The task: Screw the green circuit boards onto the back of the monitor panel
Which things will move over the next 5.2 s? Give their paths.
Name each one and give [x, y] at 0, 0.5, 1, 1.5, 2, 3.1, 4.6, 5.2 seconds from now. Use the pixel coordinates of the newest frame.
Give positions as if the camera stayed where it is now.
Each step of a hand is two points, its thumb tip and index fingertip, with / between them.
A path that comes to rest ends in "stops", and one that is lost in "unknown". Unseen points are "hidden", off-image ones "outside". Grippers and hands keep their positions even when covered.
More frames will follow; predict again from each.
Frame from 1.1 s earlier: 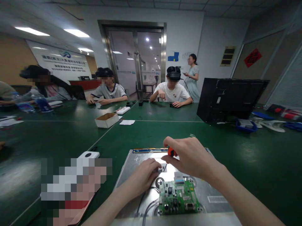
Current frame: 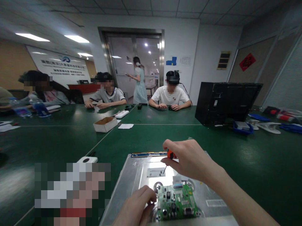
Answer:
orange and black screwdriver: [171, 155] [171, 155] [174, 159] [174, 172] [173, 179] [164, 200] [163, 198] [162, 198]
left hand: [152, 208]/[156, 208] [153, 218]/[160, 218] [155, 216]/[162, 219] [155, 216]/[163, 219] [155, 214]/[162, 219] [156, 218]/[161, 221] [155, 219]/[161, 218] [156, 220]/[164, 215]
right hand: [163, 160]/[165, 153] [164, 160]/[166, 153] [165, 167]/[167, 157] [166, 184]/[166, 173] [166, 189]/[166, 180] [158, 209]/[161, 202] [156, 210]/[160, 199] [160, 204]/[159, 201]

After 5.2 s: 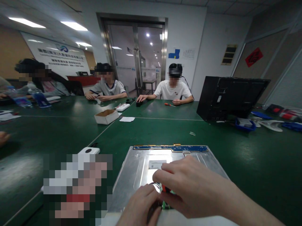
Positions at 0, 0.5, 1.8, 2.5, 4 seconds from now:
right hand: [164, 194]/[163, 190] [160, 197]/[163, 189] [163, 200]/[163, 193] [165, 200]/[163, 192] [169, 198]/[165, 193]

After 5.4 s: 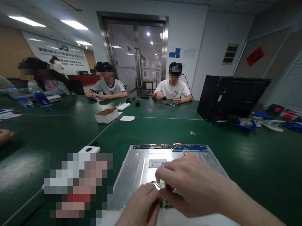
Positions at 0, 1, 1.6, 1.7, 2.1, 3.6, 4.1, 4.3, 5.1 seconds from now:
orange and black screwdriver: [168, 186] [167, 191] [167, 192] [167, 191] [168, 188] [166, 190] [167, 192] [167, 189] [168, 192]
right hand: [165, 193]/[166, 190] [170, 203]/[167, 195] [170, 204]/[166, 197] [170, 200]/[166, 195] [166, 198]/[165, 191] [167, 198]/[163, 192] [168, 204]/[165, 196] [165, 197]/[164, 192] [162, 202]/[167, 194]

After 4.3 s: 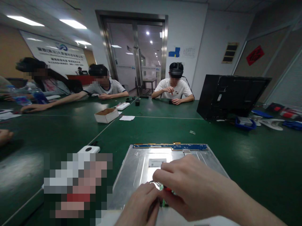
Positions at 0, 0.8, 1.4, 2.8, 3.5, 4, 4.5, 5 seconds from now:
right hand: [165, 196]/[163, 191] [162, 202]/[167, 194] [162, 201]/[166, 192] [167, 196]/[165, 191] [166, 194]/[163, 187] [166, 195]/[164, 189] [169, 200]/[166, 193] [168, 199]/[166, 191]

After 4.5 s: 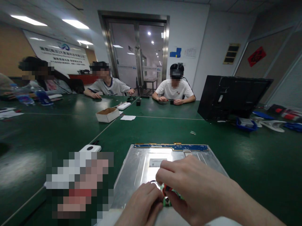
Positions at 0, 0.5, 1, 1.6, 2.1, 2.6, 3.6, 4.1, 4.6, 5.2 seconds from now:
right hand: [169, 199]/[167, 192] [169, 198]/[167, 190] [171, 200]/[167, 192] [171, 199]/[168, 192] [169, 198]/[166, 190] [169, 198]/[167, 192] [162, 192]/[166, 186] [160, 196]/[169, 189] [165, 204]/[168, 192] [166, 201]/[167, 189]

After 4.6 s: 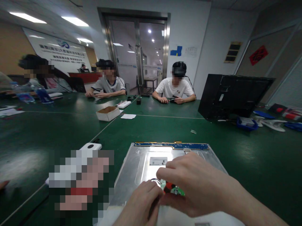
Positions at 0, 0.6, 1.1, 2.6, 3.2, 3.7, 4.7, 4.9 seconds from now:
right hand: [165, 201]/[169, 190] [166, 199]/[168, 187] [170, 197]/[168, 188] [163, 188]/[170, 184] [162, 194]/[171, 186] [164, 198]/[169, 188] [165, 189]/[171, 189] [171, 196]/[168, 192]

